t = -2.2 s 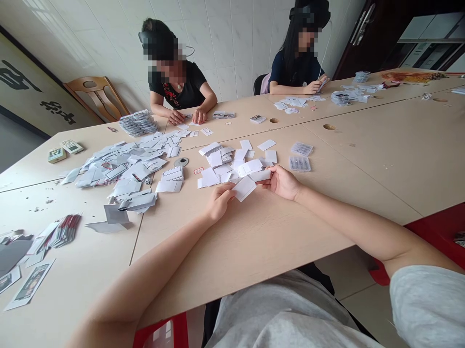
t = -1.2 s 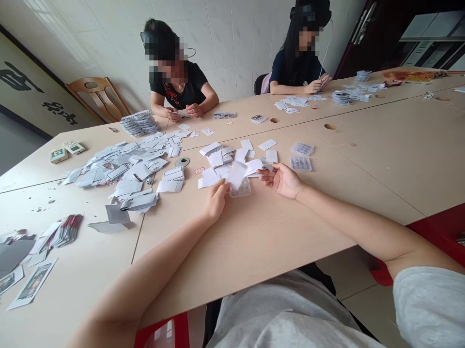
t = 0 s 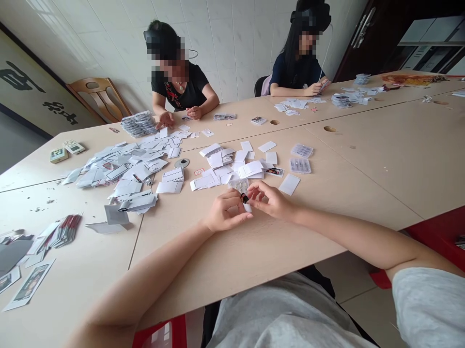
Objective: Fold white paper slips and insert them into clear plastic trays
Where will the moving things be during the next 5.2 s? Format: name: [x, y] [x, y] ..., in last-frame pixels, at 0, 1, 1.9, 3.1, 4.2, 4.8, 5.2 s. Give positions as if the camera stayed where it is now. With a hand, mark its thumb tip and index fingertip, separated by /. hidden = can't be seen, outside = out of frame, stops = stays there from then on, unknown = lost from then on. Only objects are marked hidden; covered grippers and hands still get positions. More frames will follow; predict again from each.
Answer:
clear plastic tray: [239, 186] [239, 190] [242, 196] [247, 203] [247, 203] [246, 200] [245, 200]
black printed label with white back: [246, 201] [259, 187] [252, 192] [252, 193] [247, 189] stops
left hand: [252, 216]/[243, 217] [241, 197]/[233, 183] [249, 204]/[242, 187] [252, 197]/[241, 200] [242, 193]/[239, 200] [247, 199]/[245, 203] [246, 198]/[243, 205]
right hand: [251, 204]/[246, 197] [259, 187]/[258, 185] [253, 191]/[255, 192] [251, 195]/[259, 191] [251, 189]/[253, 188] [251, 188]/[250, 187] [251, 188]/[250, 186]

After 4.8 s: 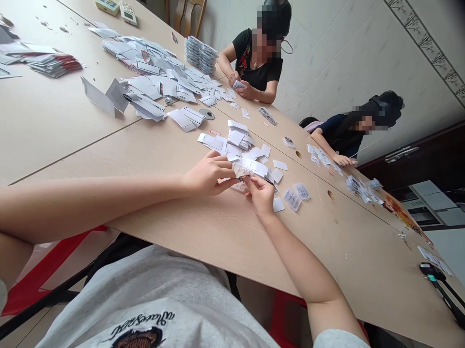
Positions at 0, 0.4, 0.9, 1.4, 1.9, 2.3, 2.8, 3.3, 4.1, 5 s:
left hand: [238, 182]/[232, 185] [238, 180]/[229, 184] [236, 171]/[225, 178] [237, 173]/[222, 179] [235, 176]/[219, 178] [234, 174]/[227, 175] [235, 171]/[229, 174] [235, 174]/[228, 178] stops
right hand: [246, 179]/[244, 178] [246, 178]/[244, 177] [248, 178]/[248, 182] [247, 180]/[246, 183] [245, 180]/[244, 183] [246, 180]/[245, 183] [249, 178]/[249, 185] stops

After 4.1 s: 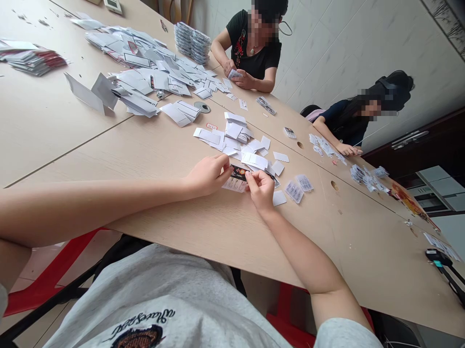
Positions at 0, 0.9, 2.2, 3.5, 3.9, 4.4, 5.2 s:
left hand: [231, 169]/[224, 174] [231, 170]/[224, 175] [231, 170]/[225, 176] [231, 170]/[226, 176] [231, 170]/[226, 176] [231, 171]/[226, 176] [243, 175]/[225, 180]
right hand: [248, 173]/[249, 182] [248, 173]/[250, 182] [248, 173]/[250, 182] [248, 173]/[252, 183] [248, 173]/[252, 184] [248, 173]/[254, 186] [245, 179]/[255, 195]

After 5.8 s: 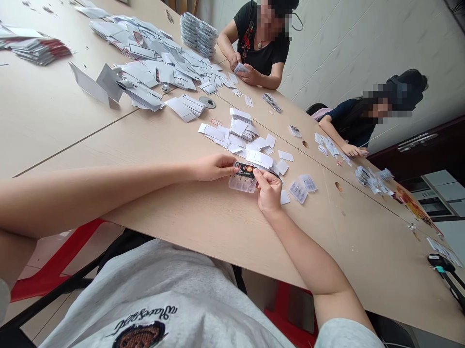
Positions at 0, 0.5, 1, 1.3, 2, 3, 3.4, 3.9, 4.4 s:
clear plastic tray: [243, 180] [242, 181] [242, 181] [242, 185] [237, 189] [273, 112] stops
black printed label with white back: [246, 171] [246, 171] [247, 172] [245, 175] [242, 180] hidden hidden hidden hidden
left hand: [242, 172]/[233, 177] [240, 175]/[240, 173] [241, 175]/[241, 174] [240, 177]/[240, 174] [240, 175]/[232, 177] [236, 161]/[237, 155] stops
right hand: [257, 171]/[265, 189] [249, 180]/[262, 184] [253, 180]/[263, 185] [255, 172]/[263, 186] [249, 177]/[249, 178] [254, 170]/[265, 149] [255, 163]/[259, 155] [254, 166]/[258, 159] [258, 158]/[261, 147]

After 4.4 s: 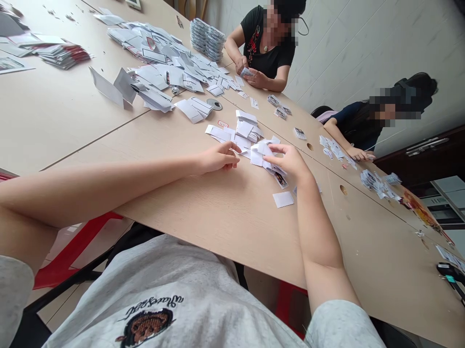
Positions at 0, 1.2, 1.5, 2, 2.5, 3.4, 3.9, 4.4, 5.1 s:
bunch of white paper slips: [262, 155] [248, 164] [252, 165] [260, 161] [257, 160] [239, 160] [226, 167] [227, 165] [225, 168]
left hand: [242, 161]/[243, 155] [240, 153]/[240, 151] [240, 156]/[239, 150] [240, 157]/[242, 149] [241, 157]/[243, 153] [228, 158]/[234, 154] [212, 141]/[219, 128] [221, 145]/[230, 142] [222, 151]/[224, 144]
right hand: [264, 158]/[266, 148] [248, 173]/[242, 160] [254, 175]/[248, 162] [261, 169]/[257, 156] [257, 169]/[256, 156] [242, 166]/[240, 163] [234, 171]/[231, 170] [232, 172]/[231, 173] [230, 178]/[226, 162]

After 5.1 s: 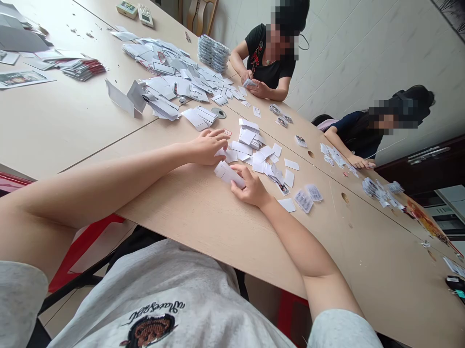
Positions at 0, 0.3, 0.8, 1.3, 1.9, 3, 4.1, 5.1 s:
bunch of white paper slips: [229, 175] [229, 175] [230, 175] [248, 156] [244, 163] [241, 168] [253, 163] [239, 168]
white paper slip: [225, 153] [224, 153] [229, 151] [227, 147] [229, 160] [206, 134] [221, 170] hidden
left hand: [226, 158]/[228, 151] [224, 160]/[227, 146] [229, 149]/[221, 145] [236, 141]/[227, 148] [242, 154]/[231, 160] [209, 124]/[215, 122] [223, 173]/[230, 157] [224, 150]/[222, 136]
right hand: [233, 185]/[230, 169] [234, 184]/[229, 170] [235, 182]/[231, 169] [251, 164]/[250, 160] [252, 161]/[247, 157] [243, 170]/[239, 164] [255, 161]/[254, 157] [244, 166]/[244, 163]

